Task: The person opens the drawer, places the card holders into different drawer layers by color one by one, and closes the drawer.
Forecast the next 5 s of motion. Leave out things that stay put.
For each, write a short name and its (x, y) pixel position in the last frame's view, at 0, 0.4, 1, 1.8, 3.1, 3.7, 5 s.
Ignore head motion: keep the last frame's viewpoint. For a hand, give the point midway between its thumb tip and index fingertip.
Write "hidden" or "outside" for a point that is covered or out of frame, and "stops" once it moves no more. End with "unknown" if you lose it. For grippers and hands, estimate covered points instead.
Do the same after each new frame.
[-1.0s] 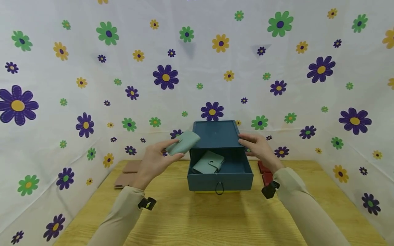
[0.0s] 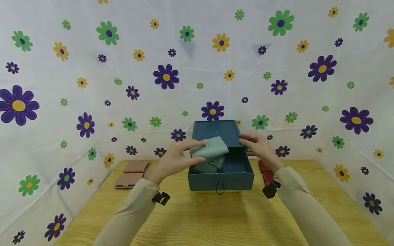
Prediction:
mint green card holder: (209, 148) (217, 154) (225, 162) (225, 164) stops
left hand: (198, 150) (207, 155) (217, 159) (216, 157) (198, 161) (192, 164) (191, 161)

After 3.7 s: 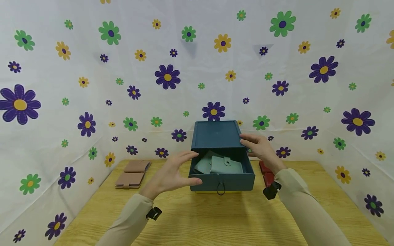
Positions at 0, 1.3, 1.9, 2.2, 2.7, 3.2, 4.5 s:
blue drawer: (222, 176) (221, 174) (221, 175) (221, 176) (221, 176) (221, 173) (220, 162)
left hand: (193, 164) (192, 161) (203, 174) (206, 179) (215, 191) (216, 187) (215, 172)

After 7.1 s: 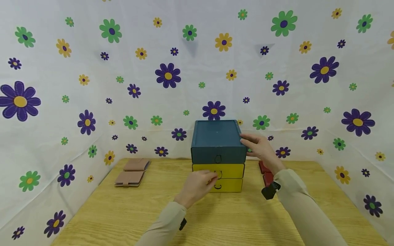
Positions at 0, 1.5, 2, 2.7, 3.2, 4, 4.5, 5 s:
yellow drawer: (219, 172) (218, 173) (219, 176) (220, 180) (220, 183) (221, 188) stops
left hand: (211, 175) (212, 177) (212, 181) (214, 192) (215, 198) (216, 207) (216, 212) (216, 212)

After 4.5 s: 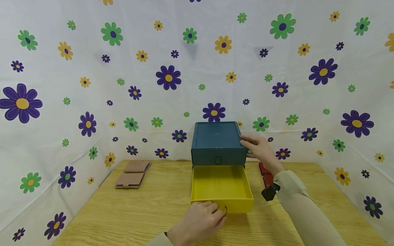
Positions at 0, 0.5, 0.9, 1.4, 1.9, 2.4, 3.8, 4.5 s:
left hand: (216, 213) (216, 213) (216, 209) (205, 198) (194, 193) (179, 186) (151, 179) (138, 179)

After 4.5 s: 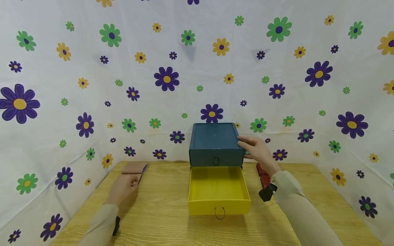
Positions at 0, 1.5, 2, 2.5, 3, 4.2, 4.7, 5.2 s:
pink card holder: (128, 180) (130, 182) (129, 183) (130, 182) (136, 178) (162, 168) (173, 168) (179, 171)
left hand: (136, 180) (128, 186) (127, 186) (127, 185) (134, 179) (157, 171) (166, 172) (171, 175)

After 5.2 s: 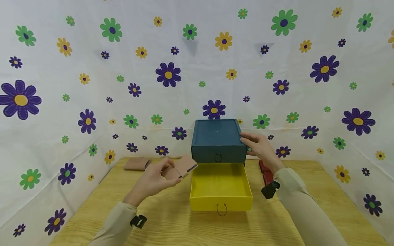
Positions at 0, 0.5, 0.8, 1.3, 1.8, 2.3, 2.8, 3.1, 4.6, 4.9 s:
pink card holder: (180, 168) (185, 172) (190, 173) (204, 178) (208, 179) (206, 183) (205, 188) stops
left hand: (173, 172) (176, 174) (181, 175) (195, 178) (200, 178) (206, 175) (204, 172) (197, 172) (164, 172) (158, 172)

